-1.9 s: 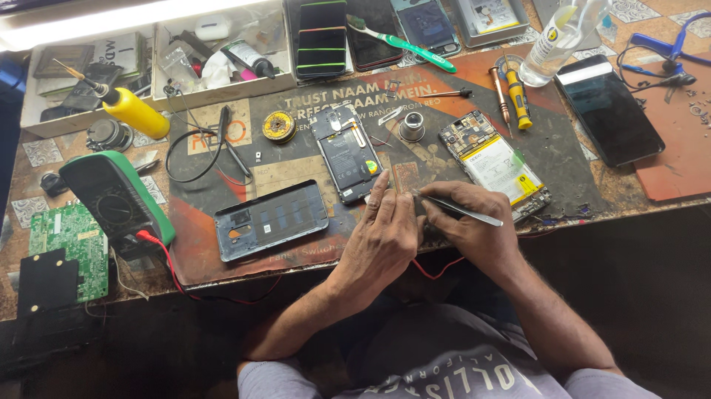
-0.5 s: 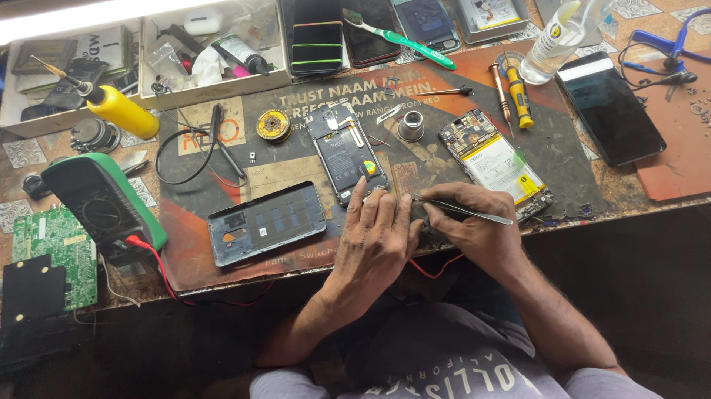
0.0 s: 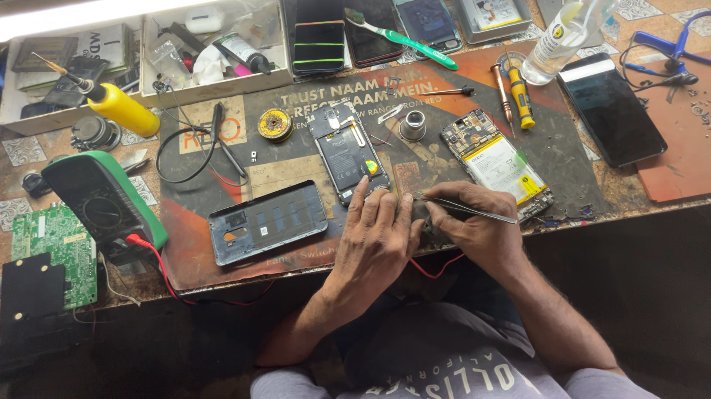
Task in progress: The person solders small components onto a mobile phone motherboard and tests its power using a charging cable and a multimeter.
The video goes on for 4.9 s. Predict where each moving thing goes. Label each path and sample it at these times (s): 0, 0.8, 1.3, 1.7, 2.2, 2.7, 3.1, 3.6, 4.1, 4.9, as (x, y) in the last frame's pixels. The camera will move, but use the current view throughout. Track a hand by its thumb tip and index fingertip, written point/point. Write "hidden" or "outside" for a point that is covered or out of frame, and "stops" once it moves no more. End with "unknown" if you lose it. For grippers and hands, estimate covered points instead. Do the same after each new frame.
metal tweezers: (471, 211) (468, 210) (467, 212) (466, 212) (473, 212) (480, 239) (477, 237) (499, 239) (485, 268) (498, 284)
left hand: (419, 222)/(406, 193) (418, 222)/(405, 193) (419, 223)/(406, 194) (418, 223)/(406, 193) (415, 224)/(404, 197) (409, 223)/(403, 210) (410, 223)/(405, 212) (409, 220)/(402, 208) stops
right hand: (434, 207)/(433, 192) (430, 207)/(428, 191) (429, 209)/(428, 192) (429, 209)/(428, 192) (434, 208)/(433, 193) (447, 224)/(448, 207) (451, 225)/(450, 205) (466, 229)/(465, 208) (466, 241)/(452, 211) (478, 254)/(460, 211)

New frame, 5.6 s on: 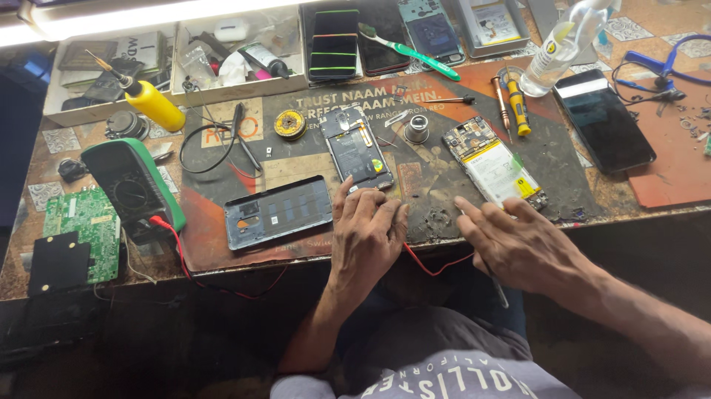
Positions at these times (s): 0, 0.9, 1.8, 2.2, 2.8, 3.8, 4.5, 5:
metal tweezers: (495, 282) (491, 199) (484, 249) (565, 228) (482, 214) (519, 244) (487, 210) (487, 208)
left hand: (405, 207)/(396, 200) (405, 211)/(396, 182) (399, 225)/(395, 220) (397, 204)/(384, 210) (403, 206)/(396, 190) (359, 216)/(360, 222) (399, 202)/(395, 185) (397, 202)/(390, 180)
right hand: (474, 251)/(460, 213) (518, 191)/(489, 187) (495, 231)/(443, 230) (523, 195)/(516, 191) (462, 208)/(463, 192) (482, 243)/(484, 225) (460, 206)/(463, 190) (460, 202)/(462, 187)

